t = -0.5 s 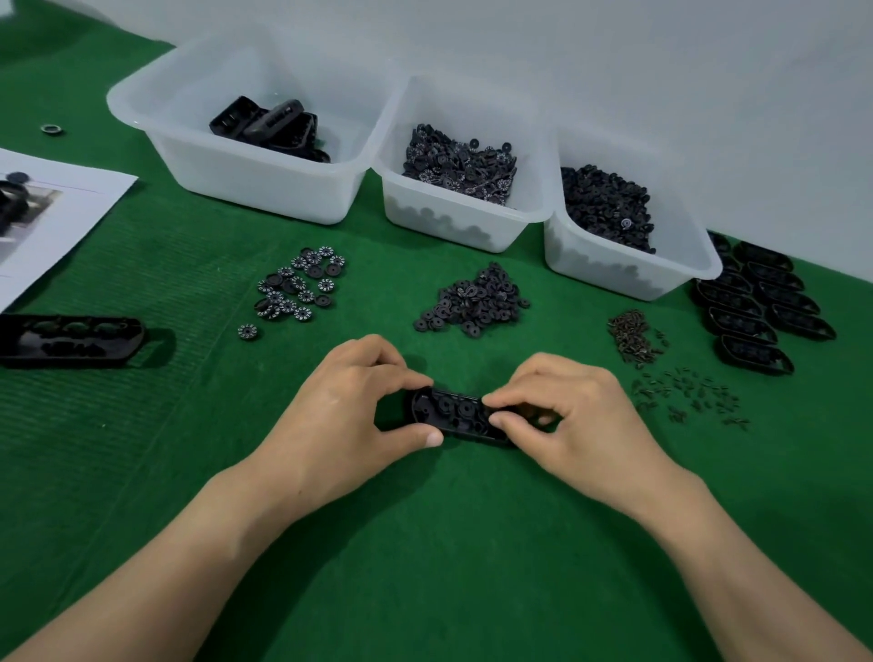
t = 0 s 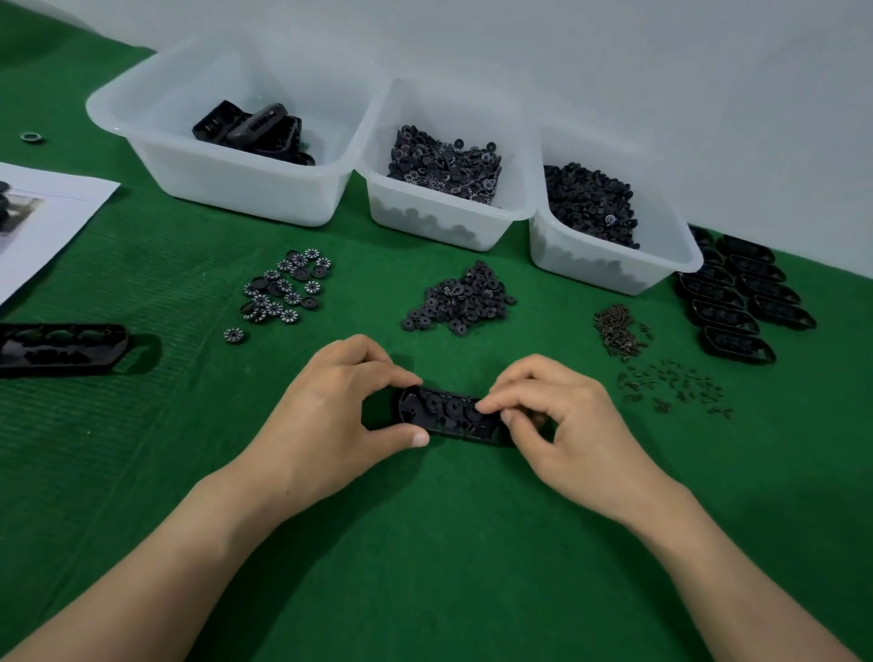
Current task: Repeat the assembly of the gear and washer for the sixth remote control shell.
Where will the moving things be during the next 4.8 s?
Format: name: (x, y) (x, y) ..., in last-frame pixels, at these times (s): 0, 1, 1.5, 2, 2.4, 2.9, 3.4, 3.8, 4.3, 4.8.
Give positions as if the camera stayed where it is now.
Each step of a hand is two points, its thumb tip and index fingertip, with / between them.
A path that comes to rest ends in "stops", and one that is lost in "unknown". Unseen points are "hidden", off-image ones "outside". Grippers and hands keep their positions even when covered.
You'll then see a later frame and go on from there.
black oblong remote control shell: (453, 415) (727, 483) (717, 478) (696, 473) (698, 473) stops
left hand: (432, 438)/(430, 380) (727, 505)/(691, 447) (712, 504)/(676, 447) (691, 498)/(662, 443) (691, 499)/(660, 443) (696, 498)/(661, 444) (696, 499)/(664, 439) (693, 496)/(662, 439) (694, 496)/(664, 439) (700, 497)/(664, 439)
right hand: (504, 411)/(474, 409) (719, 415)/(711, 406) (685, 408)/(687, 408) (697, 455)/(703, 459) (680, 459)/(678, 459) (677, 461)/(685, 465) (706, 415)/(697, 409) (679, 392)/(667, 390) (697, 467)/(700, 468) (695, 467)/(695, 465)

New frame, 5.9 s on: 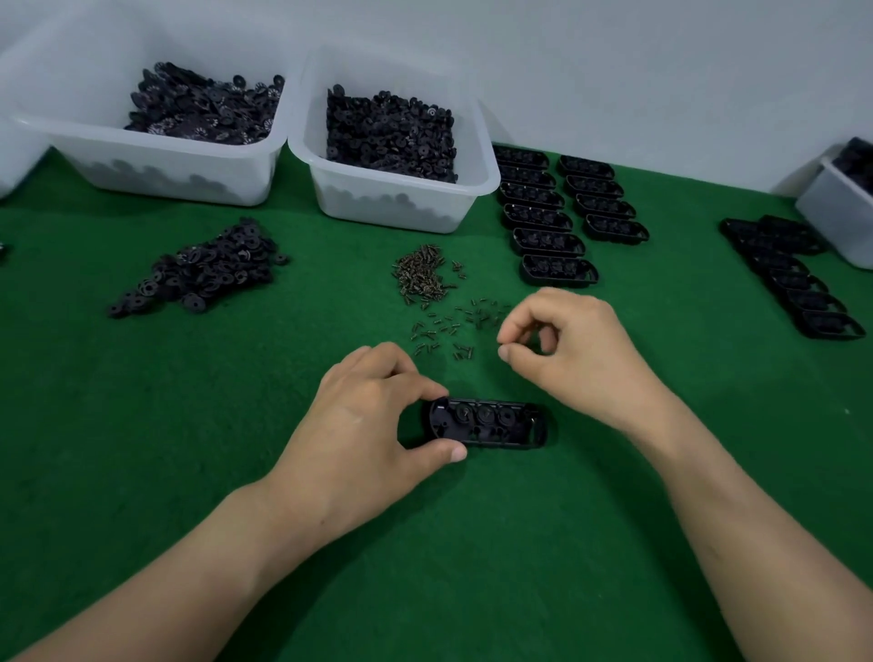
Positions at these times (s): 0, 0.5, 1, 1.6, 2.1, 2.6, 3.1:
black oblong remote control shell: (486, 423) (486, 423) (487, 423) (490, 424) (592, 429) (653, 289) (634, 254)
left hand: (472, 448)/(453, 387) (473, 449)/(453, 390) (472, 448)/(453, 390) (473, 451)/(453, 393) (548, 437)/(547, 373) (666, 322)/(644, 281) (656, 296)/(641, 255)
right hand: (500, 350)/(501, 351) (507, 417)/(507, 418) (525, 405)/(514, 409) (518, 457)/(525, 436) (614, 453)/(625, 460) (670, 311)/(673, 310) (650, 275)/(653, 270)

